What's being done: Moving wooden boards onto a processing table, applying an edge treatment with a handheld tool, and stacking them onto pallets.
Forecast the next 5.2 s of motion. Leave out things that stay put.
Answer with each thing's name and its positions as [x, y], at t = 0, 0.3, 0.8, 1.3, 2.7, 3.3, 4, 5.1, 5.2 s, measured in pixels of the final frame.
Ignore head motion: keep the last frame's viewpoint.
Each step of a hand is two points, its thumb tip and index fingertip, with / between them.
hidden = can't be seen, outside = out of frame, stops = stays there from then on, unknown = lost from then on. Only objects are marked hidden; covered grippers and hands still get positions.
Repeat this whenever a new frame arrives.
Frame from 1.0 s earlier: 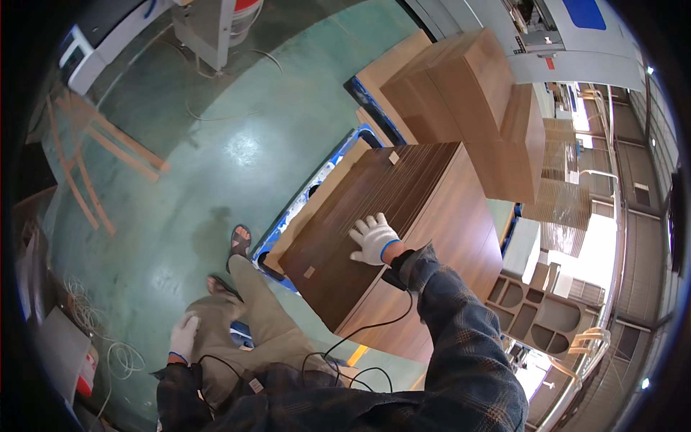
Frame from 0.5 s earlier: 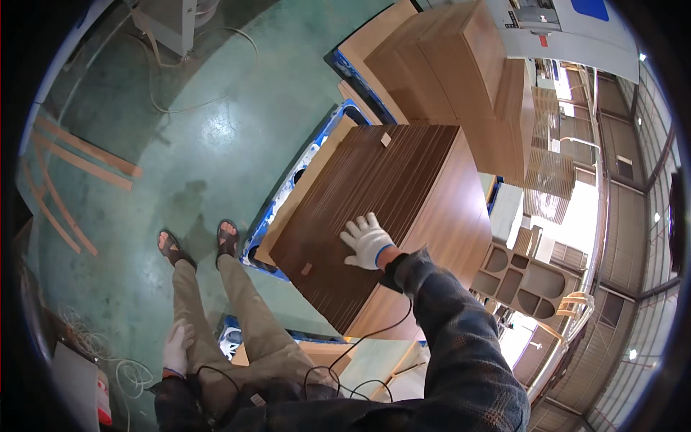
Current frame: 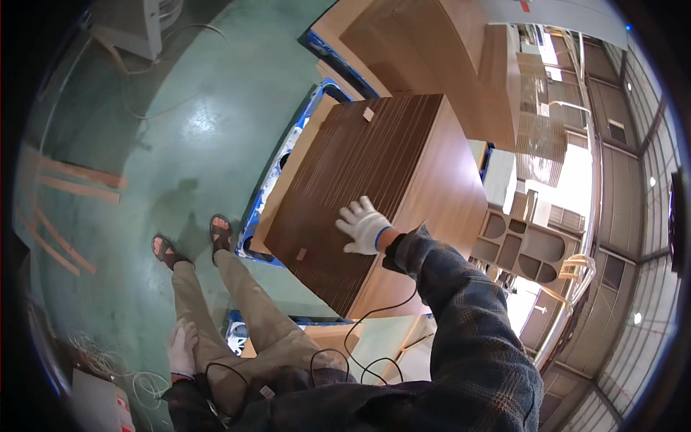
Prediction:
wide long tan wooden strip: hidden hidden hidden hidden [376, 95] [376, 95] [366, 109] [442, 86] [466, 95]
narrow long tan wooden strip: hidden hidden hidden hidden [376, 94] [376, 94] [366, 108] [439, 80] [466, 90]
left hand: [180, 328]/[184, 320] [179, 325]/[183, 316] [184, 335]/[188, 325] [171, 330]/[169, 327] [231, 106]/[230, 112] [312, 35]/[303, 45] [335, 45]/[328, 51] [398, 37]/[387, 44] [434, 58]/[425, 67]
right hand: [346, 248]/[341, 220] [339, 285]/[331, 258] [325, 301]/[316, 278] [190, 244]/[184, 222] [293, 120]/[292, 126] [340, 69]/[334, 81] [334, 82]/[333, 99] [405, 53]/[400, 59] [432, 55]/[426, 62]

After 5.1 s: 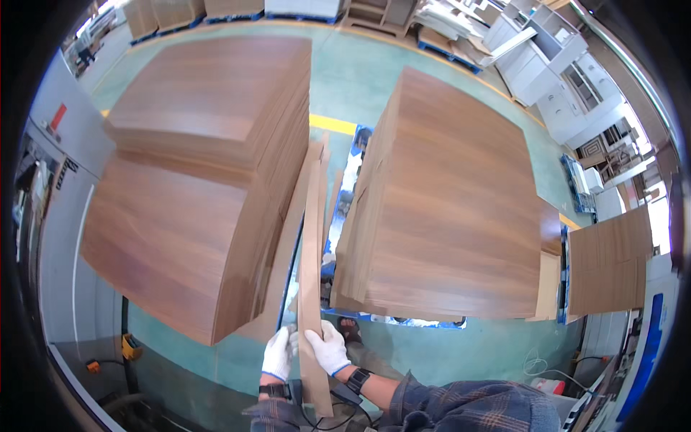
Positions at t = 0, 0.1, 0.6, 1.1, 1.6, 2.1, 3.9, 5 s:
wide long tan wooden strip: [313, 259] [326, 246] [437, 196] [454, 215] [452, 200] [443, 196] [437, 196] [437, 212]
narrow long tan wooden strip: [310, 270] [322, 254] [440, 188] [459, 197] [509, 208] [514, 221] [513, 214] [518, 225]
left hand: [285, 333]/[295, 331] [297, 307]/[313, 304] [408, 288]/[407, 284] [434, 308]/[433, 309] [414, 299]/[420, 299] [403, 299]/[397, 299] [398, 311]/[397, 315] [399, 308]/[401, 314]
right hand: [310, 332]/[314, 323] [319, 336]/[322, 325] [428, 257]/[424, 246] [446, 264]/[456, 245] [489, 280]/[501, 266] [508, 284]/[517, 272] [492, 323]/[489, 325] [498, 321]/[496, 324]

